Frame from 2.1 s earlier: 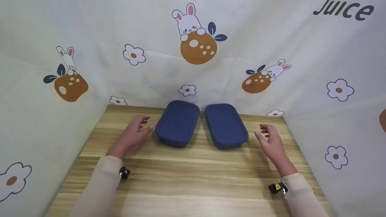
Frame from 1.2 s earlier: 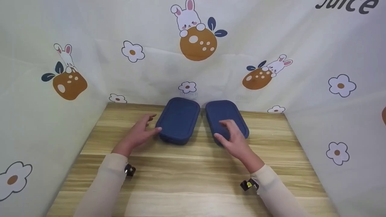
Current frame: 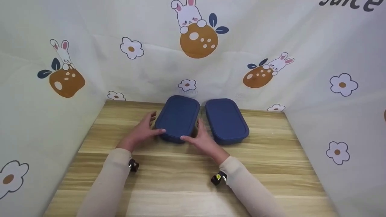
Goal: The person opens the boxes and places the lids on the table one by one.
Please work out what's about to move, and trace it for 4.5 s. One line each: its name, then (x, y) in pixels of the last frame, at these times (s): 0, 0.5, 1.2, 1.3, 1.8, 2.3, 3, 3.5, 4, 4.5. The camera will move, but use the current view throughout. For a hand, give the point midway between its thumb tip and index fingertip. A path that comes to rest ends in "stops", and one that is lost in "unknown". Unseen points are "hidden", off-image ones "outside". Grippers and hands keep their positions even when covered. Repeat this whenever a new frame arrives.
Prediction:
blue box lid: (178, 116) (178, 116) (178, 116) (179, 116) (178, 116) (179, 115) (181, 118) (184, 123) (188, 131) (190, 137)
blue rectangular box base: (177, 124) (177, 124) (178, 124) (178, 124) (178, 124) (179, 123) (181, 125) (184, 130) (188, 137) (190, 142)
left hand: (158, 122) (160, 122) (163, 122) (163, 122) (164, 123) (165, 123) (168, 125) (172, 131) (175, 139) (177, 147)
right hand: (189, 128) (187, 127) (187, 127) (186, 127) (186, 127) (187, 126) (190, 129) (194, 135) (198, 143) (201, 149)

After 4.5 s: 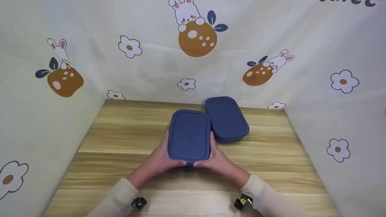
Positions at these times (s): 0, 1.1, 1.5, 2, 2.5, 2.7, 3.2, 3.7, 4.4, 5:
blue box lid: (189, 136) (192, 144) stops
blue rectangular box base: (189, 141) (192, 149) stops
left hand: (176, 145) (179, 154) (179, 155) (179, 155) (180, 155) (180, 155) (179, 157) (192, 170) (194, 174) (194, 175)
right hand: (201, 148) (204, 156) (204, 157) (205, 159) (203, 159) stops

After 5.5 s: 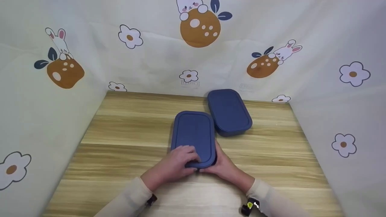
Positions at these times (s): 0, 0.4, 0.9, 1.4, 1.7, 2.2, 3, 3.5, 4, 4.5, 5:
blue box lid: (194, 138) (193, 138) (194, 137) (194, 138) (193, 137) (194, 135) (193, 133) (192, 128) (190, 123) (188, 122) (187, 119)
left hand: (196, 169) (196, 168) (197, 168) (197, 168) (197, 167) (197, 162) (195, 155) (191, 148) (187, 142) (183, 135) (180, 133)

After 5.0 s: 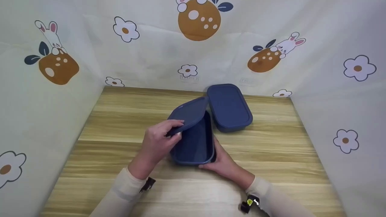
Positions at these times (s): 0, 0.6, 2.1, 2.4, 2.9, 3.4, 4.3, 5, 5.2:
blue box lid: (186, 116) (180, 110) (150, 96) (144, 92) (131, 91) (124, 90) (126, 96) (127, 99) (128, 100)
left hand: (179, 130) (166, 122) (129, 109) (122, 109) (115, 110) (113, 109) (114, 109) (117, 111) (117, 112)

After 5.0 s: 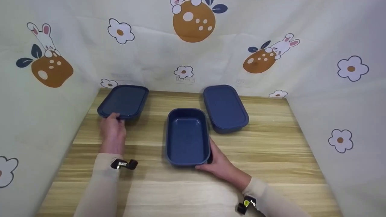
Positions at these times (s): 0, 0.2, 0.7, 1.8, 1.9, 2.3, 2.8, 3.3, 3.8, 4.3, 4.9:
blue box lid: (123, 101) (124, 103) (124, 103) (126, 104) (126, 105) (127, 106) stops
left hand: (113, 114) (113, 114) (112, 116) (112, 115) (113, 115) (109, 115) (105, 116) (103, 118) (102, 120) (106, 117) (162, 139)

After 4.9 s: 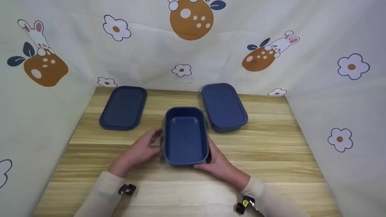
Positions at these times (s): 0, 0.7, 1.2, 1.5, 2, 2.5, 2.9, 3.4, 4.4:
blue rectangular box base: (186, 136) (186, 136) (187, 135) (187, 134) (187, 132) (186, 128) (185, 124) (179, 118) (170, 107)
left hand: (160, 139) (170, 148) (171, 147) (172, 146) (171, 145) (170, 140) (169, 135) (165, 128) (155, 116)
right hand: (196, 150) (198, 150) (197, 148) (200, 146) (200, 145) (200, 141) (198, 137) (193, 132) (181, 118)

